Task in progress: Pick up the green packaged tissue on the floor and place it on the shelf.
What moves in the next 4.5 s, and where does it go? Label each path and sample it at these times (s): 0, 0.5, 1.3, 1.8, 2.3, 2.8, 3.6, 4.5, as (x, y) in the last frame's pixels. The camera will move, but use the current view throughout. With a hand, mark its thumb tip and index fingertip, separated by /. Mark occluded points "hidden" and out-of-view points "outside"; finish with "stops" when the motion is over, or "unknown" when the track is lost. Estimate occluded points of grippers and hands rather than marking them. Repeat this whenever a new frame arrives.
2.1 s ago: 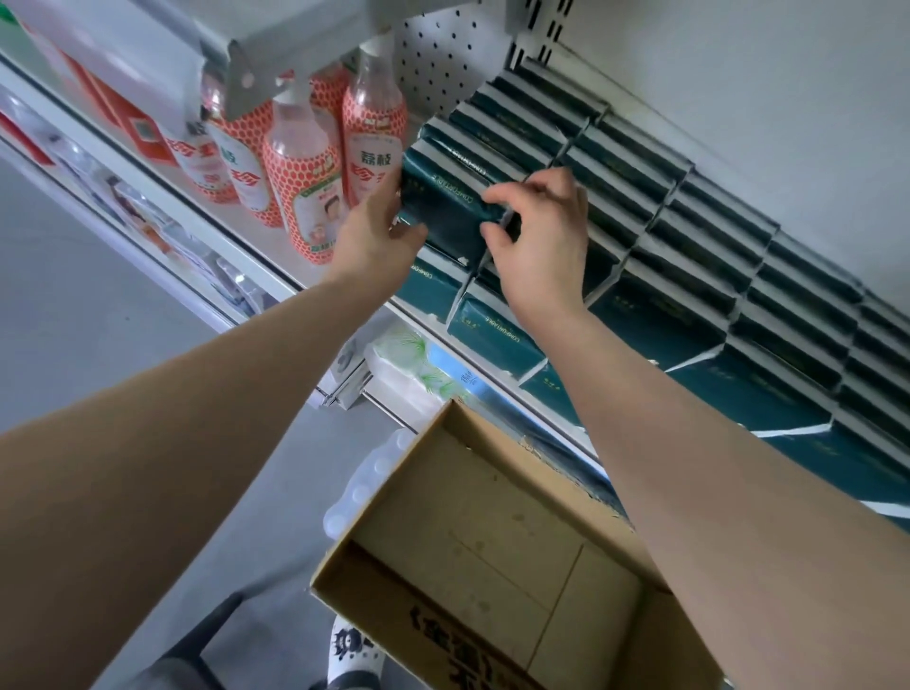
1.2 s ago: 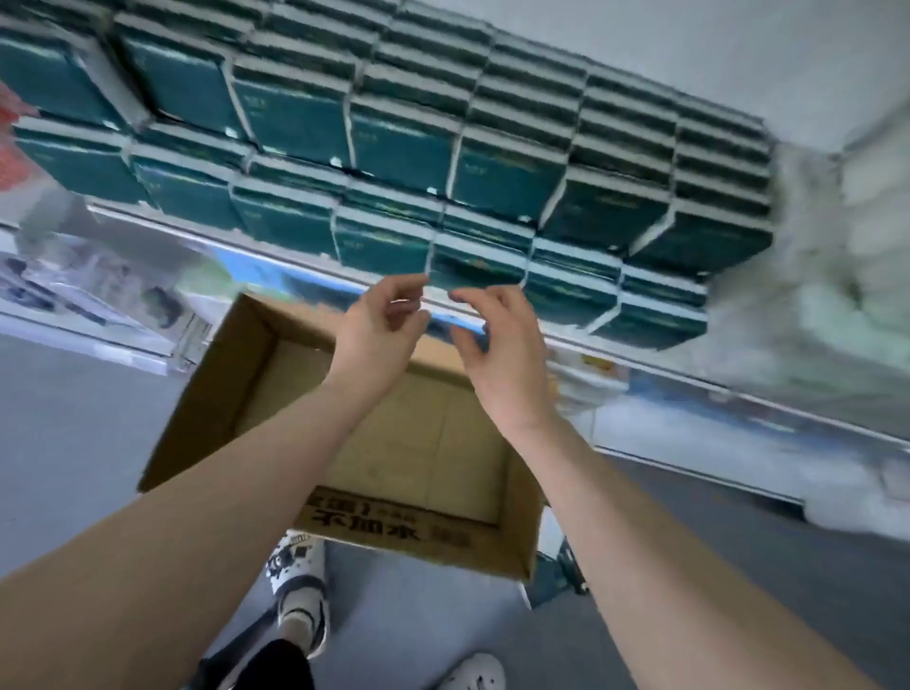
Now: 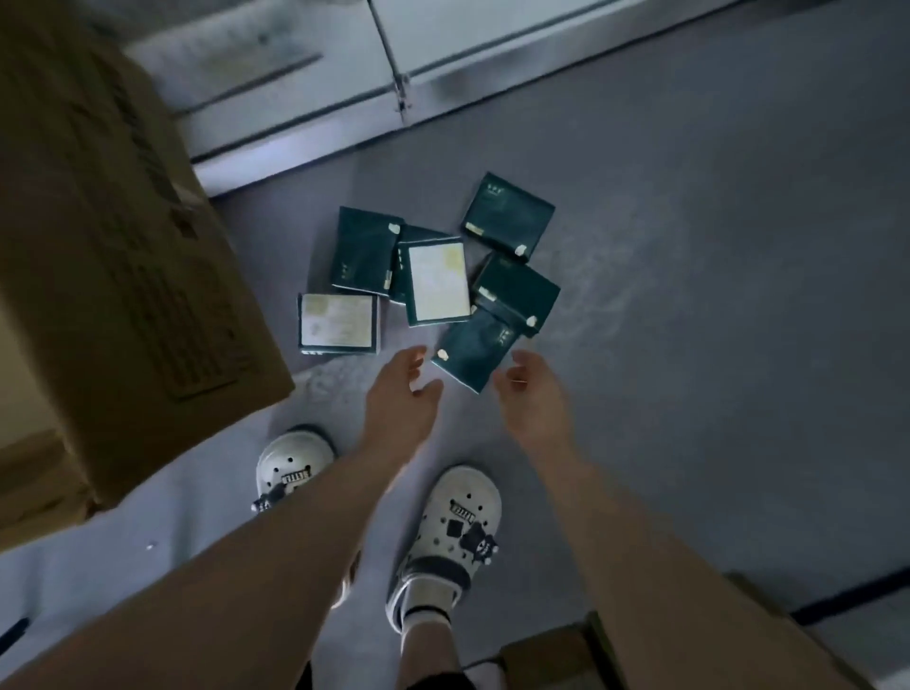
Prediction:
green tissue pack: (473, 349) (475, 349) (521, 397) hidden hidden hidden hidden hidden
left hand: (436, 380)/(426, 348) (440, 366)/(437, 342) (475, 345)/(471, 294) outside unknown
right hand: (498, 374)/(508, 363) (480, 373)/(483, 372) (529, 397)/(520, 367) (496, 322)/(493, 204) unknown

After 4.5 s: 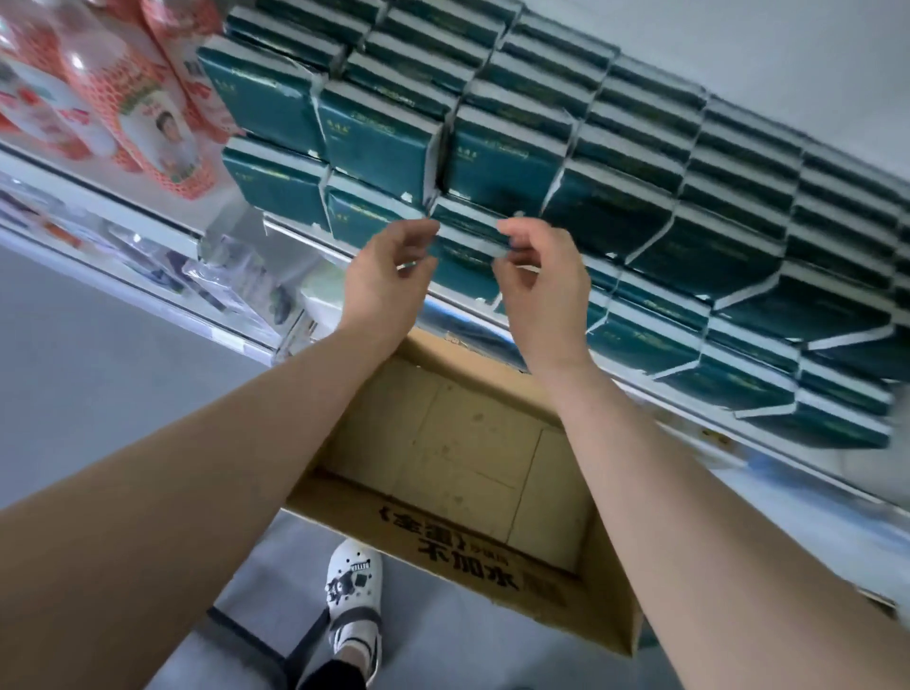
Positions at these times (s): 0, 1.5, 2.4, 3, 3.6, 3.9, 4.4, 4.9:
green tissue pack: (619, 583) (619, 583) (625, 598) (725, 654) (772, 667) (697, 588) (544, 430) (484, 258)
left hand: (426, 260)/(436, 228) (639, 635)/(638, 604) (603, 599)/(608, 587) (701, 637)/(697, 602) (755, 629)/(744, 605) (688, 558)/(672, 530) (500, 413)/(498, 386) (421, 289)/(422, 250)
right hand: (503, 264)/(498, 230) (664, 663)/(662, 642) (616, 639)/(622, 601) (734, 677)/(745, 671) (795, 675)/(787, 649) (720, 592)/(720, 568) (550, 471)/(563, 439) (514, 286)/(546, 238)

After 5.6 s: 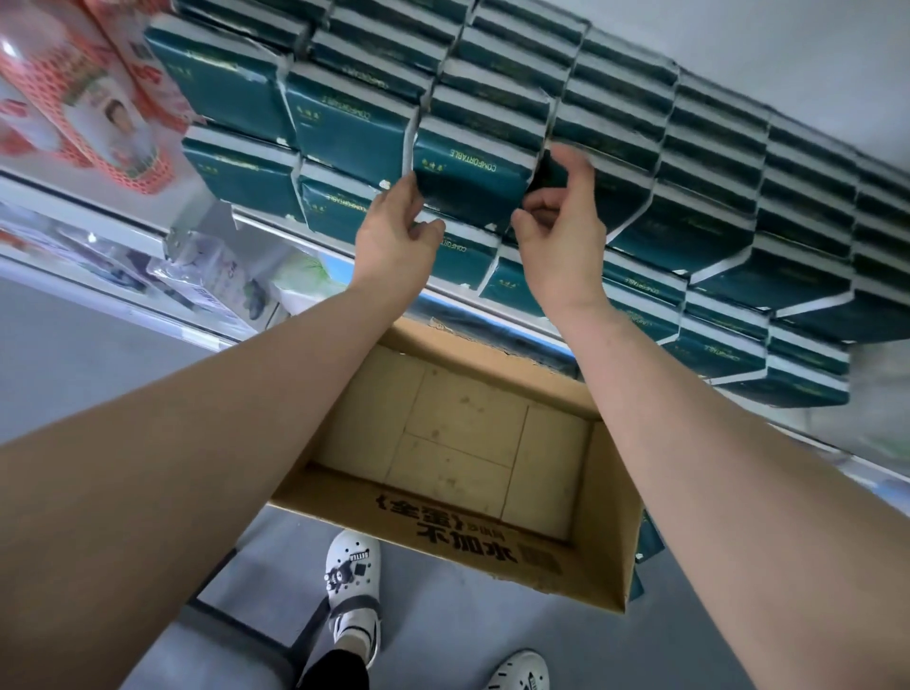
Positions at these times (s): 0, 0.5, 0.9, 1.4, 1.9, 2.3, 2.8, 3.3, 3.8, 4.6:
green tissue pack: (473, 175) (451, 178) stops
green tissue pack: (632, 580) (632, 580) (632, 580) (632, 580) (632, 580) (632, 580) (636, 588) (707, 607) (738, 603) (546, 442)
left hand: (431, 223)/(409, 173) (529, 321)/(536, 295) (717, 520)/(732, 503) (760, 640)/(764, 625) (656, 595)/(651, 574) (617, 575)/(615, 552) (629, 582)/(625, 568) (696, 596)/(696, 573) (703, 593)/(715, 574) (503, 450)/(501, 410)
right hand: (523, 215)/(555, 154) (599, 330)/(605, 294) (750, 543)/(764, 513) (768, 673)/(783, 650) (665, 636)/(671, 622) (634, 609)/(640, 601) (647, 610)/(653, 606) (723, 634)/(727, 623) (765, 629)/(769, 605) (578, 466)/(592, 431)

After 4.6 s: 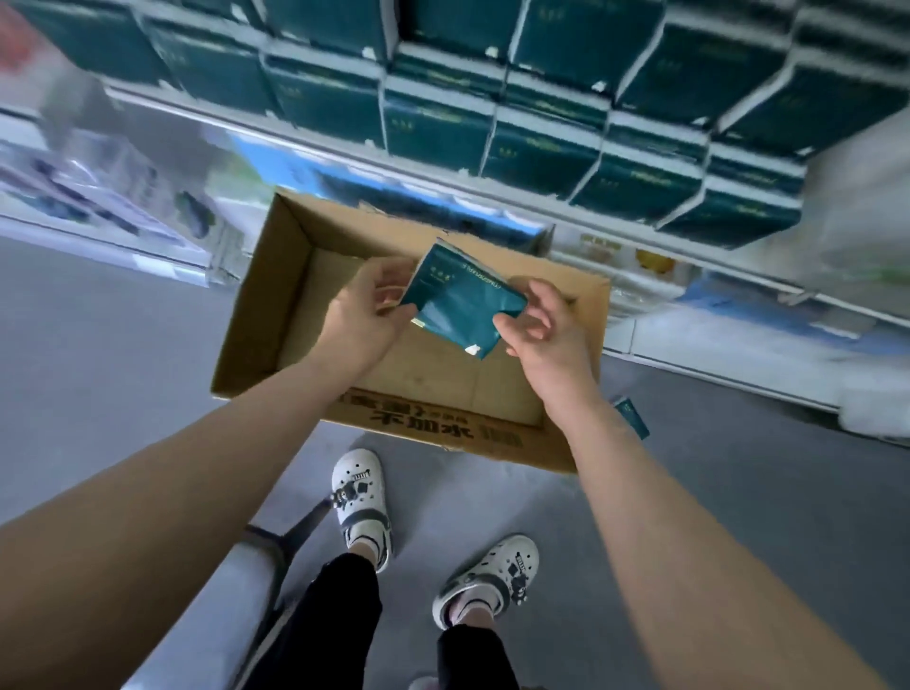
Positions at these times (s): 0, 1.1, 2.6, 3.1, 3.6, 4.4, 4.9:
green tissue pack: (464, 297) (460, 29) hidden hidden hidden hidden hidden
green tissue pack: (578, 420) (578, 420) (578, 420) (578, 420) (575, 431) (655, 473) (697, 461)
left hand: (415, 306)/(411, 267) (407, 105)/(397, 43) (611, 468)/(605, 450) (570, 451)/(557, 433) (567, 449)/(563, 434) (636, 467)/(636, 438) (660, 459)/(673, 430)
right hand: (494, 315)/(511, 281) (520, 91)/(540, 6) (648, 483)/(646, 467) (601, 436)/(598, 418) (591, 440)/(595, 426) (683, 485)/(677, 484) (738, 474)/(733, 472)

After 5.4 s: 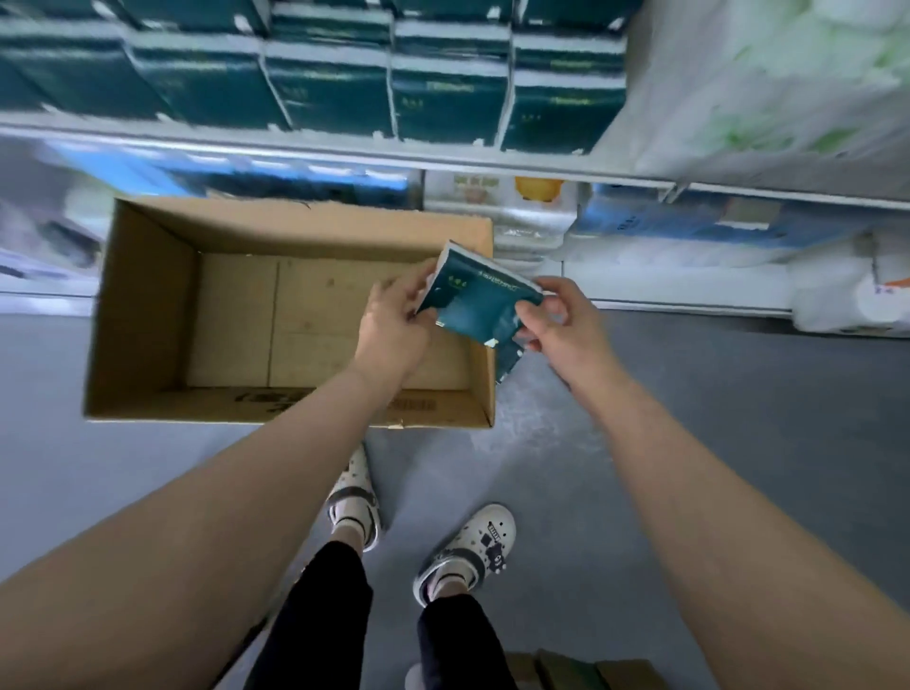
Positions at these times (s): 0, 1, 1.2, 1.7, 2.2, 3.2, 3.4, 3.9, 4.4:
green tissue pack: (481, 296) outside outside outside stops
green tissue pack: (578, 370) (578, 370) (578, 370) (578, 370) (578, 370) (578, 370) (578, 370) (586, 375) (632, 375)
left hand: (430, 309)/(433, 262) (269, 38)/outside (278, 42)/outside (319, 53)/(267, 1) (585, 271)/(588, 238) (577, 372)/(574, 355) (565, 373)/(563, 354) (574, 369)/(574, 360) (606, 358)/(612, 353)
right hand: (521, 304)/(528, 287) outside outside (416, 34)/outside (655, 296)/(651, 267) (606, 403)/(610, 391) (597, 394)/(608, 383) (598, 396)/(609, 385) (655, 396)/(664, 383)

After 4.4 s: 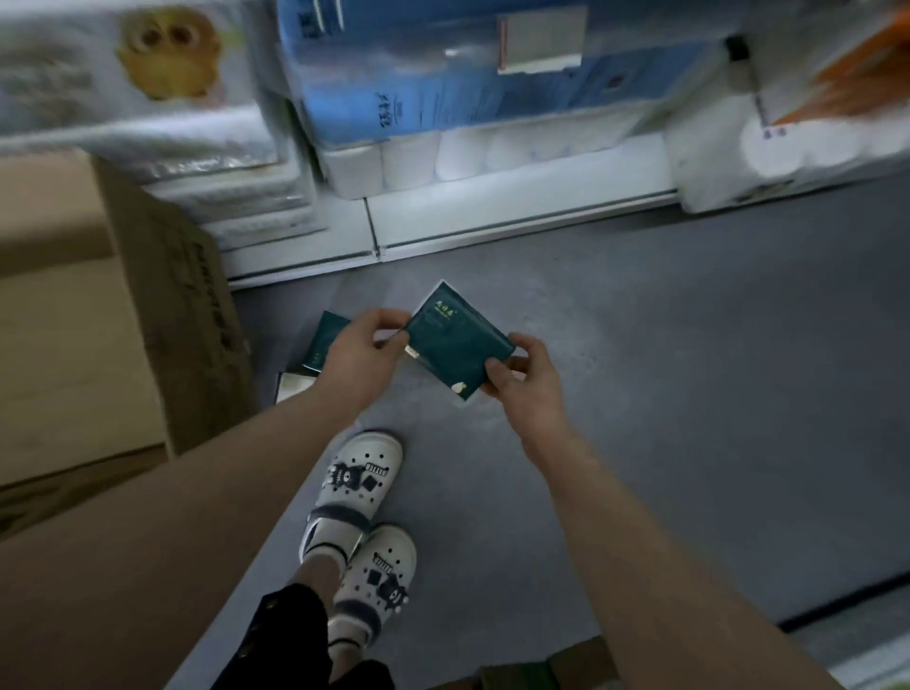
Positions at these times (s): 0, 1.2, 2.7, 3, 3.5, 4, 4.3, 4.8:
green tissue pack: (458, 340) outside hidden hidden hidden hidden hidden hidden
green tissue pack: (326, 340) (326, 340) (326, 340) (326, 340) (326, 340) (326, 340) (326, 340) (361, 363)
left hand: (401, 330)/(410, 319) outside unknown

